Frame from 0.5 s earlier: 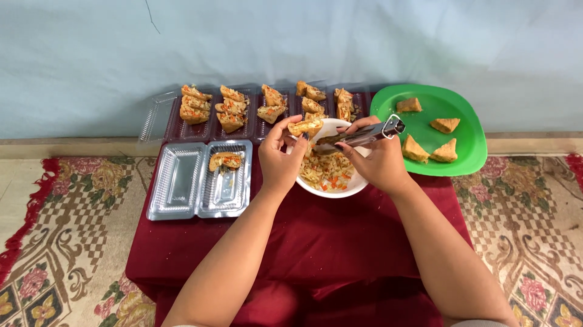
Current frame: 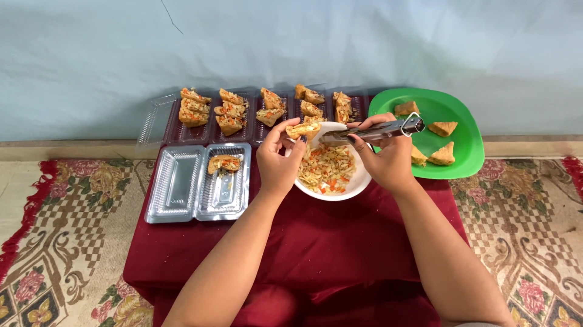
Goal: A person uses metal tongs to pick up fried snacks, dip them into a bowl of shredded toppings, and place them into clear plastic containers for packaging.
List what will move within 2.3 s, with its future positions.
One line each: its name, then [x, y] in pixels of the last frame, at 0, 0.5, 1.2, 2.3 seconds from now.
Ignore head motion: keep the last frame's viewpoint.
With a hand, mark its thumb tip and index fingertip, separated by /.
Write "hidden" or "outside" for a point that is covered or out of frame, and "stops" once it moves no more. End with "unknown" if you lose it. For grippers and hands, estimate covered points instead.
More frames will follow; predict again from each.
metal tongs: [372, 133] [368, 134] [380, 124] [384, 119]
fried tofu triangle: [303, 129] [302, 130] [303, 130] [313, 138]
right hand: [351, 133]/[362, 128] [347, 138]/[359, 131] [366, 123]/[378, 118] [391, 116]/[398, 107]

